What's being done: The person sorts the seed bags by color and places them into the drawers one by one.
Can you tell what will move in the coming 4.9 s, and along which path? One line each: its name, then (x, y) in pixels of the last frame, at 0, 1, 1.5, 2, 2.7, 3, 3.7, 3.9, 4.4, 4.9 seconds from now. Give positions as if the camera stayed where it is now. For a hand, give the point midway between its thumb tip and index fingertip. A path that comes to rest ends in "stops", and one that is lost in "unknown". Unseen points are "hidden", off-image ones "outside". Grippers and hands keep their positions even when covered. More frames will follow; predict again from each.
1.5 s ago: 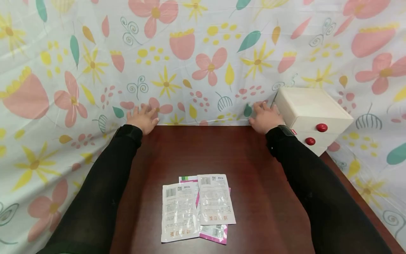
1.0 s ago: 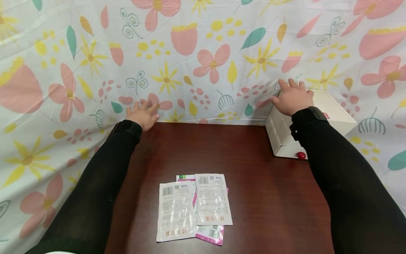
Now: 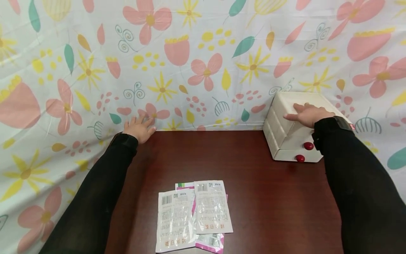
cream drawer cabinet with red knobs: (301, 128) (303, 125) (299, 125) (289, 126) (274, 126) (270, 126) (254, 127) (251, 128) (241, 127) (234, 127)
left hand: (160, 123) (156, 130) (158, 131) unknown
right hand: (297, 110) (318, 116) (315, 117) (305, 118) (285, 118) (281, 118) (262, 119) (257, 119) (245, 119) (236, 119)

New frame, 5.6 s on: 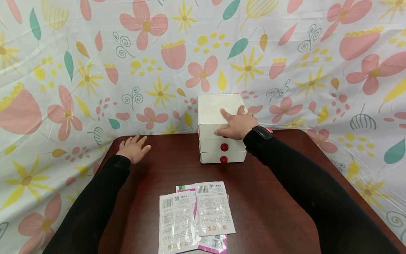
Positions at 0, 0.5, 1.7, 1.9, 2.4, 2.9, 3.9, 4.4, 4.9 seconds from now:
right hand: (225, 120) (221, 119) (218, 119) (218, 119) (219, 120) (221, 122) (219, 132) (215, 143) (218, 147)

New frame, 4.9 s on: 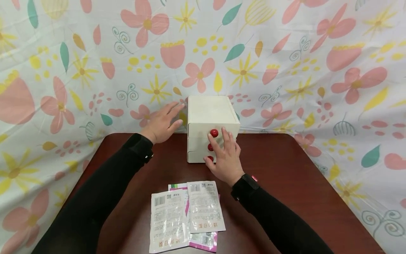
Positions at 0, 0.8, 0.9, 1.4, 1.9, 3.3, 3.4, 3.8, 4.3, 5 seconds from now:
left hand: (189, 113) (206, 118) (205, 118) (205, 118) (204, 118) (204, 115) stops
right hand: (213, 146) (217, 148) (216, 148) (217, 141) (216, 133) (217, 134) (217, 134) (217, 137) (217, 139) (218, 142)

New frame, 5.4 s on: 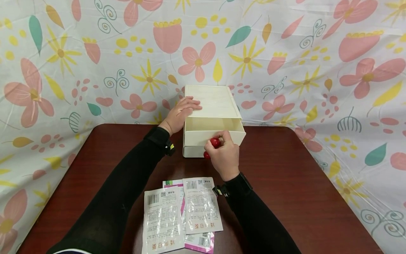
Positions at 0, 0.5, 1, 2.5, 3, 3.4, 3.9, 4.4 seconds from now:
right hand: (218, 140) (218, 143) (219, 143) (219, 146) (219, 146) (218, 148) (225, 151) (236, 157)

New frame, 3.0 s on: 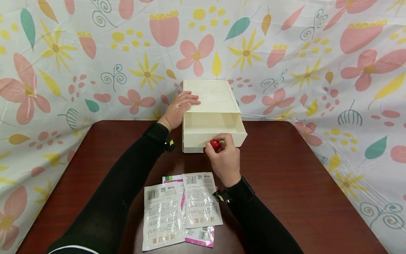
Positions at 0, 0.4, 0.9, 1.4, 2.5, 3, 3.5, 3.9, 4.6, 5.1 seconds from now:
left hand: (199, 102) (201, 102) (201, 102) (201, 102) (201, 102) (202, 102) (191, 100) (161, 118) (172, 161) (188, 185)
right hand: (218, 142) (217, 143) (224, 146) (235, 152) (235, 165) (239, 168) (242, 168) (245, 166) (243, 170) (238, 176)

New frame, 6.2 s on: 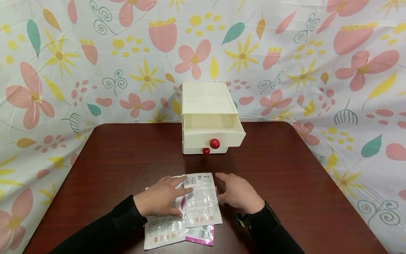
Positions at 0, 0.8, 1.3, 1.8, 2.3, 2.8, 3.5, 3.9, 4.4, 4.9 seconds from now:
white seed bag: (164, 219) (165, 217) (170, 221) (170, 219) (170, 219) (172, 221) (171, 226) stops
pink seed bag: (200, 235) (200, 235) (200, 235) (200, 235) (200, 235) (200, 235) (211, 226) stops
left hand: (194, 204) (194, 208) (201, 211) (197, 193) (200, 193) (201, 197) (194, 197) (190, 190) (190, 191) (191, 193)
right hand: (224, 187) (216, 195) (207, 199) (219, 187) (217, 212) (215, 211) (219, 194) (233, 200) (226, 208) (218, 203)

